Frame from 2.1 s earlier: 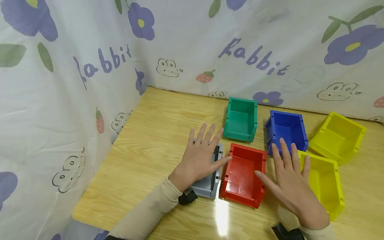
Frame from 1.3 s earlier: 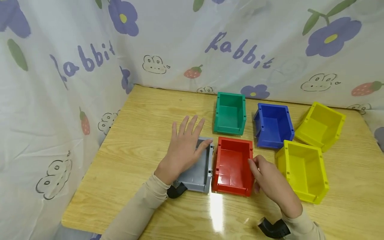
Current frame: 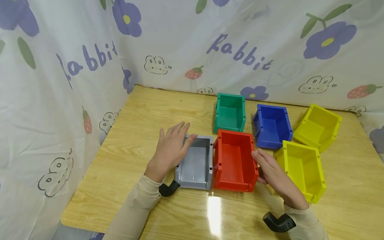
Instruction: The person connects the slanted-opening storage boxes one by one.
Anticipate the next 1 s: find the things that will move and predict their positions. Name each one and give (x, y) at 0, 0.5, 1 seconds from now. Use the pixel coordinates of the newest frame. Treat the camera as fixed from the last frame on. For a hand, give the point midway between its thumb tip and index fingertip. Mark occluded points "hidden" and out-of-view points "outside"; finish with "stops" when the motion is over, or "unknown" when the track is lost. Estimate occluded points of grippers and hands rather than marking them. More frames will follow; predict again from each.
left hand: (188, 129) (191, 134) (192, 137)

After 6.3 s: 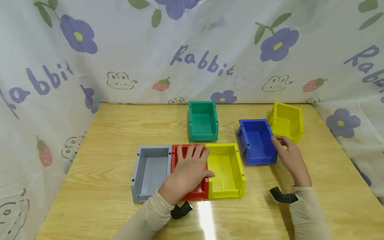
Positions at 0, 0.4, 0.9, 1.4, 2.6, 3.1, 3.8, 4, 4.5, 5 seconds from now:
red storage box: (190, 171) (189, 171) (188, 172) (187, 171) (139, 170) stops
yellow storage box: (225, 170) (225, 170) (225, 170) (225, 170) (209, 171) (196, 171) (189, 172) stops
blue storage box: (257, 141) (262, 167) (261, 163) (262, 162) (248, 170) (232, 172) (223, 170) stops
green storage box: (203, 121) (203, 121) (203, 121) (203, 121) (203, 121) (203, 121) (203, 121) (203, 121) (210, 121) (240, 129)
left hand: (206, 161) (205, 160) (204, 159) (204, 159) (229, 158) (214, 161) (207, 164) stops
right hand: (265, 138) (263, 154) (262, 148) (263, 147) (250, 158) (240, 161) (221, 129) (212, 123) (217, 126) (246, 126)

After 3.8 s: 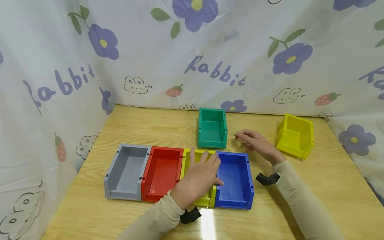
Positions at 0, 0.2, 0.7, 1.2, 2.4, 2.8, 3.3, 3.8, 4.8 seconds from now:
yellow storage box: (199, 177) (198, 178) (198, 178) (200, 179) (200, 173) (200, 170) (191, 170) stops
blue storage box: (235, 180) (235, 180) (235, 180) (235, 180) (235, 180) (235, 180) (235, 180) (225, 173) (224, 170)
green storage box: (212, 128) (212, 128) (220, 128) (249, 138) (274, 168) (272, 165) (270, 165) (263, 170) (254, 174)
left hand: (216, 171) (216, 172) (215, 172) (215, 171) (214, 167) (214, 164) (227, 157) (245, 159) (237, 161)
right hand: (230, 136) (222, 130) (227, 133) (256, 136) (277, 160) (275, 155) (274, 158) (270, 166) (261, 170)

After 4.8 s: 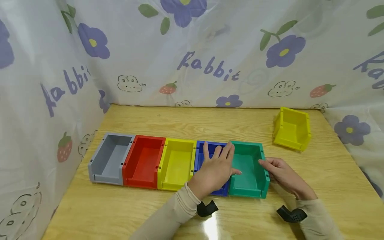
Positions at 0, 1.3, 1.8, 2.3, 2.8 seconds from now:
blue storage box: (212, 168) (208, 177) (211, 169) hidden hidden
yellow storage box: (292, 129) hidden (289, 149) (288, 155) (282, 158)
left hand: (231, 157) (226, 163) (226, 156) unknown

